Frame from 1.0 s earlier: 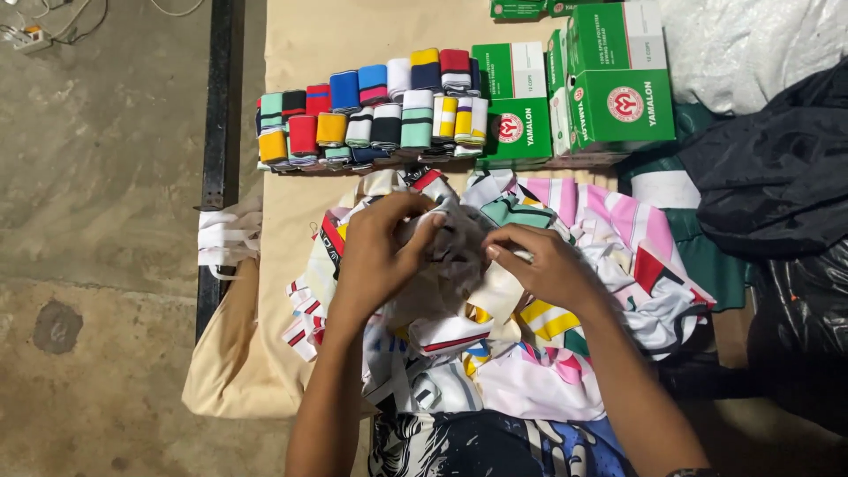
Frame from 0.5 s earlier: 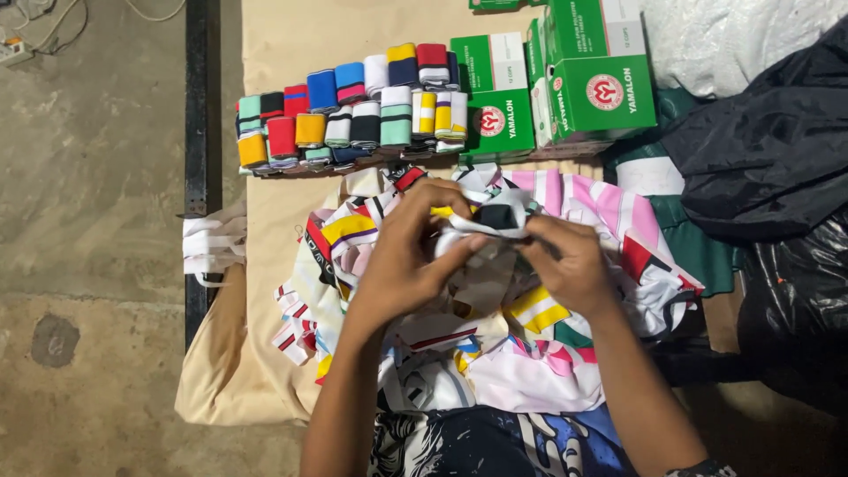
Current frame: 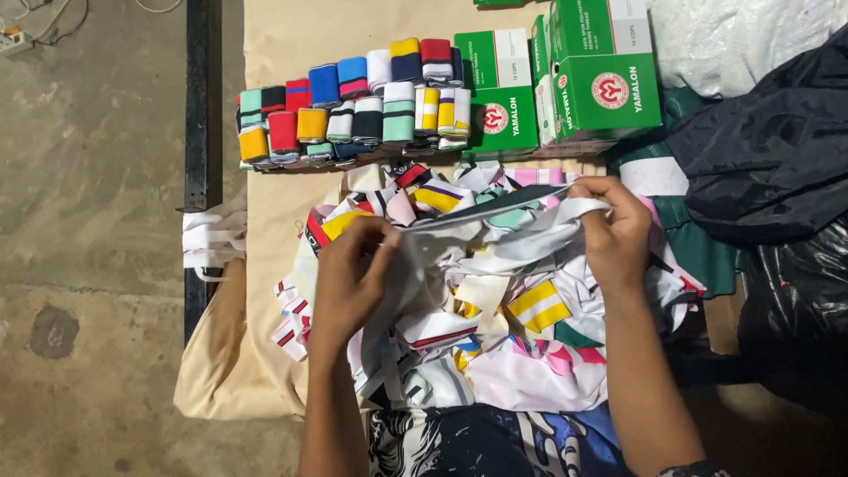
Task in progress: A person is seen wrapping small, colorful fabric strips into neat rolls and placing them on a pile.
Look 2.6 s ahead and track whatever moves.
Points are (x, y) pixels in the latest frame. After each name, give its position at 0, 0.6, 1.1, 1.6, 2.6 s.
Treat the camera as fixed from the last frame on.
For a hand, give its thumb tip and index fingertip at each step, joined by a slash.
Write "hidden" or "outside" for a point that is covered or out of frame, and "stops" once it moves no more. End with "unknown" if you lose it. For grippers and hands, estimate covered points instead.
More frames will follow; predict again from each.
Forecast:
black and white fabric strip: (484, 220) (396, 228) (407, 231) (381, 246) (489, 232)
left hand: (398, 240)/(396, 233) (309, 215)/(318, 205) (287, 212)/(301, 198) (234, 215)/(246, 212) (492, 249)/(489, 208)
right hand: (579, 190)/(571, 187) (524, 299)/(493, 268) (527, 263)/(519, 260) (506, 292)/(489, 250) (523, 251)/(514, 213)

